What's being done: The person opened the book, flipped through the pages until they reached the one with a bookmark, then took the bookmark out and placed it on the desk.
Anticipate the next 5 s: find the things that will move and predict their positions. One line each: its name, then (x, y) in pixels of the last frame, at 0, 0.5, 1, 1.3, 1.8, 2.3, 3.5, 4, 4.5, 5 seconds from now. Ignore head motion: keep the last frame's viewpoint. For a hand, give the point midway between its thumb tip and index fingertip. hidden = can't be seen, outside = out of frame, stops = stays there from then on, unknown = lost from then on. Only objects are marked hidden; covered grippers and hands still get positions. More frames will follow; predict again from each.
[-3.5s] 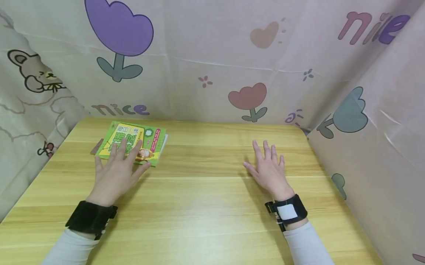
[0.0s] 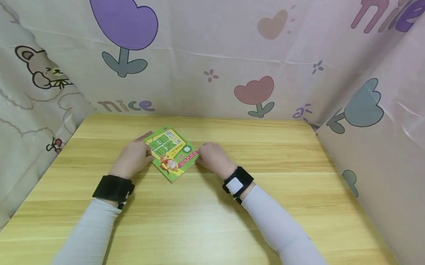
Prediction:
green paperback book: (170, 154) (188, 160) (200, 167) (204, 168) (206, 168) (208, 168) (212, 167) stops
left hand: (146, 160) (166, 163) (181, 166) (186, 167) (190, 168) (197, 192) (201, 190) (213, 178) (221, 182) (219, 177)
right hand: (193, 162) (208, 174) (214, 186) (218, 189) (221, 191) (222, 180) (225, 167) (226, 162) (226, 159) (226, 156)

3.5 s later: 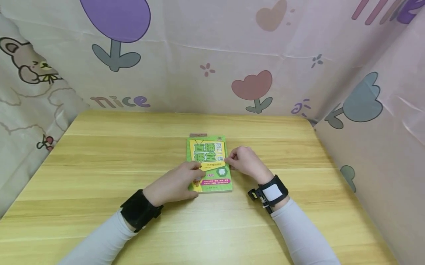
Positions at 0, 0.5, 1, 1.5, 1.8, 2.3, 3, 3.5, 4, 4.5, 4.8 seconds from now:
green paperback book: (209, 164) (209, 163) (208, 161) (209, 161) (208, 161) (208, 162) (193, 161) stops
left hand: (197, 188) (210, 176) (219, 180) (216, 175) (212, 165) (192, 150) (154, 159) (158, 167) (159, 169) (163, 172) (164, 174)
right hand: (223, 164) (224, 160) (223, 156) (224, 153) (222, 157) (219, 165) (219, 165) (220, 165) (219, 165) (219, 157) (221, 160)

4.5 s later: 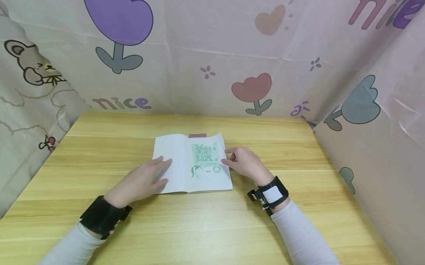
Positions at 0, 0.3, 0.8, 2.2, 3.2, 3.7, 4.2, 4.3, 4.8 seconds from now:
left hand: (163, 172) (165, 174) (170, 176) (167, 160) (160, 170) (153, 177) (156, 174) (160, 170) (167, 169)
right hand: (220, 158) (222, 160) (228, 159) (201, 158) (189, 176) (189, 181) (189, 181) (189, 182) (193, 177)

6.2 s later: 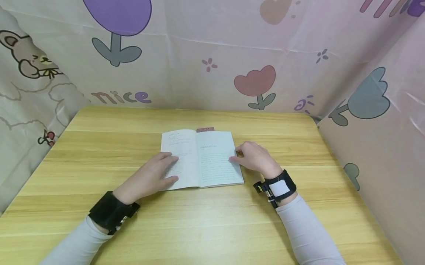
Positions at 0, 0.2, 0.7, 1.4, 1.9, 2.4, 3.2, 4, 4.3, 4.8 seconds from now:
right hand: (229, 161) (229, 160) (229, 162) (230, 154) (231, 154) (231, 152) (229, 148) (212, 142) (203, 149) (195, 160)

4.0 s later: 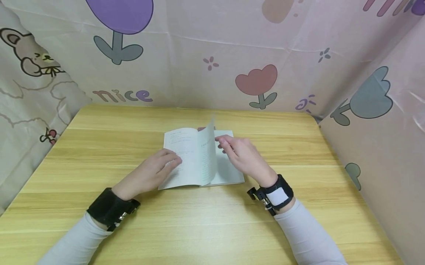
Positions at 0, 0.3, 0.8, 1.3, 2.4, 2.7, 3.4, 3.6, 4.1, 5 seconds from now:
left hand: (174, 164) (170, 161) (169, 159) (169, 160) (164, 149) (166, 155) (170, 164) stops
right hand: (213, 141) (205, 148) (197, 159) (193, 165) (189, 173) (188, 175) (188, 177) (188, 176) (210, 153) (228, 156)

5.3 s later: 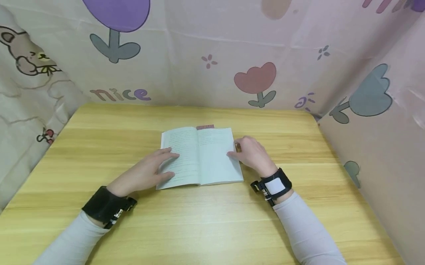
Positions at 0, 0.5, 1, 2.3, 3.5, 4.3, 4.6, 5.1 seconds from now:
left hand: (170, 166) (171, 167) (170, 167) (169, 158) (165, 153) (162, 149) (159, 146) (165, 159)
right hand: (227, 154) (230, 152) (233, 148) (206, 146) (193, 166) (191, 171) stops

